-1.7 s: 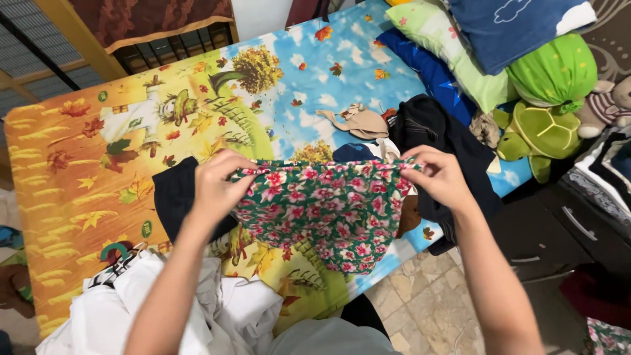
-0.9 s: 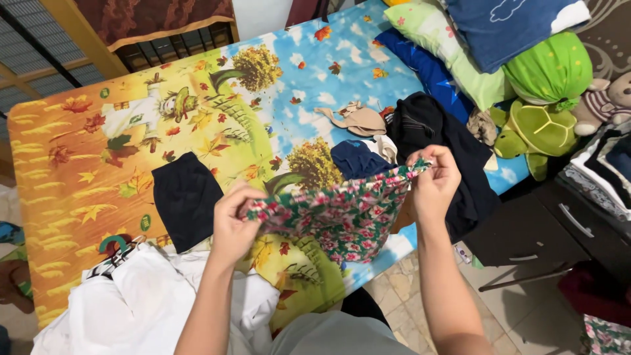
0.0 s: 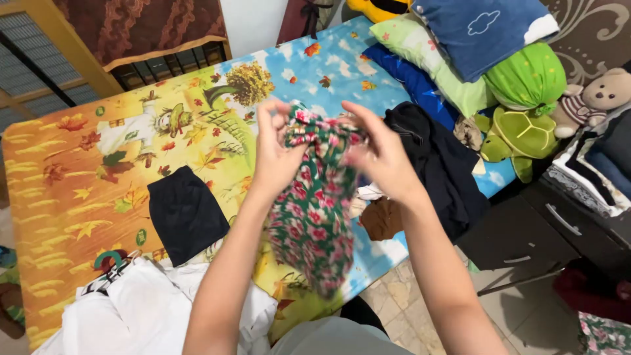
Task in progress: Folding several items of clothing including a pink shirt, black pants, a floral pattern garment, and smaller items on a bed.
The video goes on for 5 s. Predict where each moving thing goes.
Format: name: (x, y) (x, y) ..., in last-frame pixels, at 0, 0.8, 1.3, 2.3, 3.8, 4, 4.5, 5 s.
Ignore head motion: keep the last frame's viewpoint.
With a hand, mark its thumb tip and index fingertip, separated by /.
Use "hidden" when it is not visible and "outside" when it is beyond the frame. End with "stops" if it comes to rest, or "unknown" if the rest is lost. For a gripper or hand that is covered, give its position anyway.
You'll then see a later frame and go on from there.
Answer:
green floral garment: (314, 197) (312, 168) (291, 181) (319, 255) outside outside outside outside
left hand: (310, 139)/(296, 115) (293, 120)/(293, 98) (289, 118)/(285, 94) (296, 256)/(314, 235) outside outside outside outside
right hand: (336, 151)/(343, 104) (359, 188)/(349, 154) (325, 227)/(308, 237) (364, 263)/(362, 261) outside outside outside outside

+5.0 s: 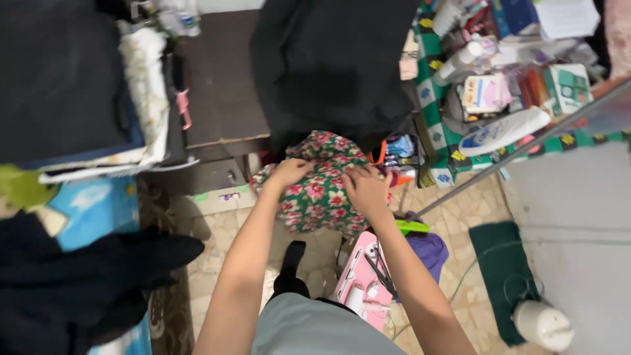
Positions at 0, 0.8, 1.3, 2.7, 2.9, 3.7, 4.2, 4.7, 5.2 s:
green floral garment: (320, 182) (338, 212) (338, 212) hidden hidden hidden hidden hidden hidden
left hand: (313, 168)/(308, 171) outside outside outside outside outside outside outside outside
right hand: (342, 179)/(346, 171) (179, 323)/(166, 301) outside outside outside outside outside outside outside

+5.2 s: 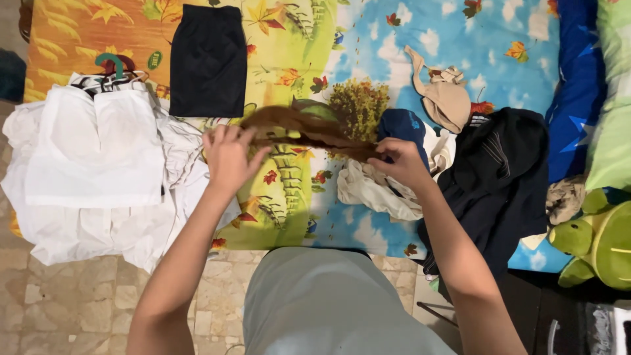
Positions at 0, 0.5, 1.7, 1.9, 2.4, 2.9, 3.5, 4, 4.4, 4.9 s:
brown underwear: (301, 130) (307, 141) (296, 126) (293, 124) (280, 117) (281, 121) (271, 124) (282, 97) (292, 90) (292, 90)
navy blue underwear: (402, 128) (402, 128) (402, 128) (402, 128) (402, 128) (402, 128) (402, 128) (403, 134) (378, 140) (350, 145)
left hand: (263, 146)/(253, 140) (250, 144)/(245, 136) (260, 129)/(248, 122) (259, 126)/(245, 123) (259, 122)/(253, 123) (261, 126)/(253, 125) (261, 134)/(259, 145) (273, 111)/(262, 103) (348, 141)/(346, 137) (340, 147)/(337, 149)
right hand: (372, 161)/(379, 154) (373, 146)/(373, 140) (306, 156)/(304, 151) (323, 120)/(331, 110) (302, 124)/(307, 125) (302, 135)/(310, 135) (291, 151)/(292, 145) (393, 148)/(400, 138) (377, 155)/(378, 153) (357, 154)/(367, 150)

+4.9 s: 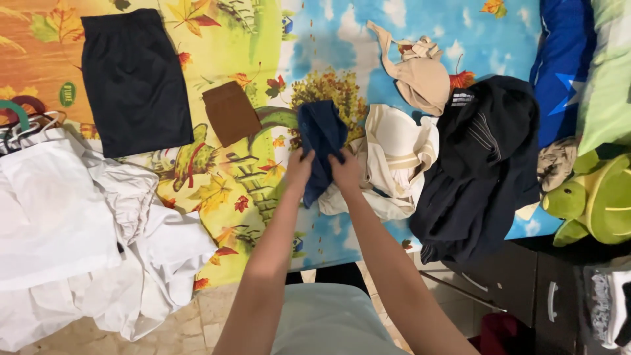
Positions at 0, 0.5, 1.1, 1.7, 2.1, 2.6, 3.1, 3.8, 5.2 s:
navy blue underwear: (321, 143) (350, 240) (316, 161) (307, 178) (270, 171) (284, 175) (308, 197) (289, 177) (274, 194)
left hand: (311, 152)/(307, 151) (211, 135)/(209, 139) (304, 178)/(299, 146) (274, 212)/(270, 209) (216, 169)/(217, 165) (214, 186)/(220, 180) (250, 183)/(244, 182) (215, 189)/(198, 185) (235, 211)/(223, 211)
right hand: (330, 157)/(341, 148) (359, 191)/(347, 192) (328, 154)/(320, 153) (327, 196)/(326, 184) (317, 218)/(318, 204) (351, 183)/(357, 180) (385, 154)/(377, 168) (366, 170)/(371, 165) (274, 158)/(278, 140)

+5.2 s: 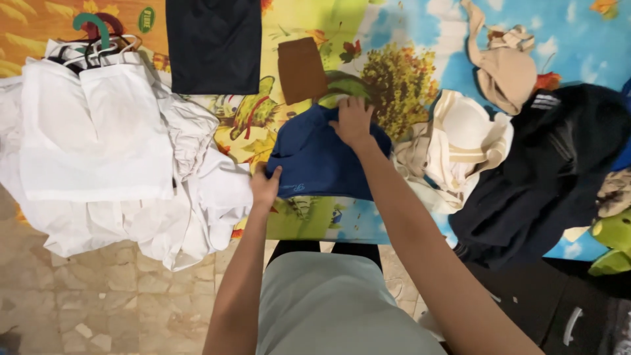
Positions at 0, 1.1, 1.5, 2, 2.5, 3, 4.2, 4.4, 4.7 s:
navy blue underwear: (320, 158) (346, 159) (327, 156) (329, 160) (305, 76) (296, 60) (339, 74) stops
cream bra: (467, 138) (467, 138) (467, 138) (467, 138) (467, 138) (467, 138) (478, 143) (478, 150) (454, 174)
left hand: (279, 166)/(266, 163) (344, 170)/(337, 158) (319, 155)/(315, 154) (306, 166)/(314, 151) (295, 81)/(298, 78) (279, 74)/(273, 67) (408, 172)/(410, 157) (426, 178)/(432, 157) (412, 193)/(411, 158)
right hand: (331, 121)/(340, 103) (360, 177)/(368, 176) (316, 194)/(311, 180) (324, 186)/(317, 174) (327, 73)/(319, 64) (311, 72)/(318, 67) (470, 159)/(477, 148) (480, 167)/(485, 162) (429, 181)/(429, 172)

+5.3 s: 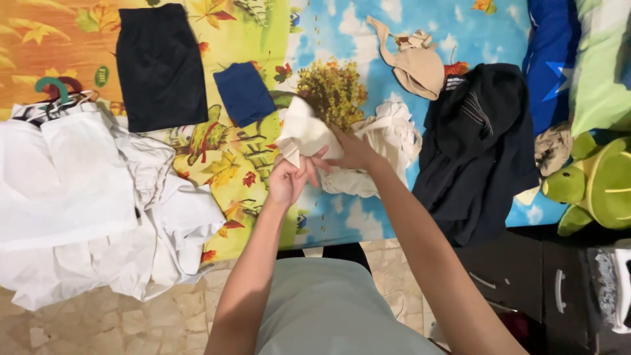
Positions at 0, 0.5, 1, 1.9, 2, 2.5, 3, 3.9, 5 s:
cream bra: (308, 136) (318, 150) (330, 153) (292, 151) (297, 149) (303, 153) (297, 173) (294, 169) (294, 182)
left hand: (296, 167)/(298, 178) (302, 164)/(300, 158) (314, 164)/(328, 161) (287, 159)/(287, 139) (295, 166)/(286, 138) (283, 153)/(281, 148) (266, 132)/(268, 137) (277, 164)/(273, 159) (291, 171)/(289, 155)
right hand: (327, 159)/(332, 122) (349, 118)/(346, 119) (321, 169)/(312, 161) (312, 181)/(308, 166) (311, 177)/(312, 161) (326, 146)/(318, 123) (314, 169)/(303, 161) (313, 157)/(309, 154) (313, 169)/(309, 153)

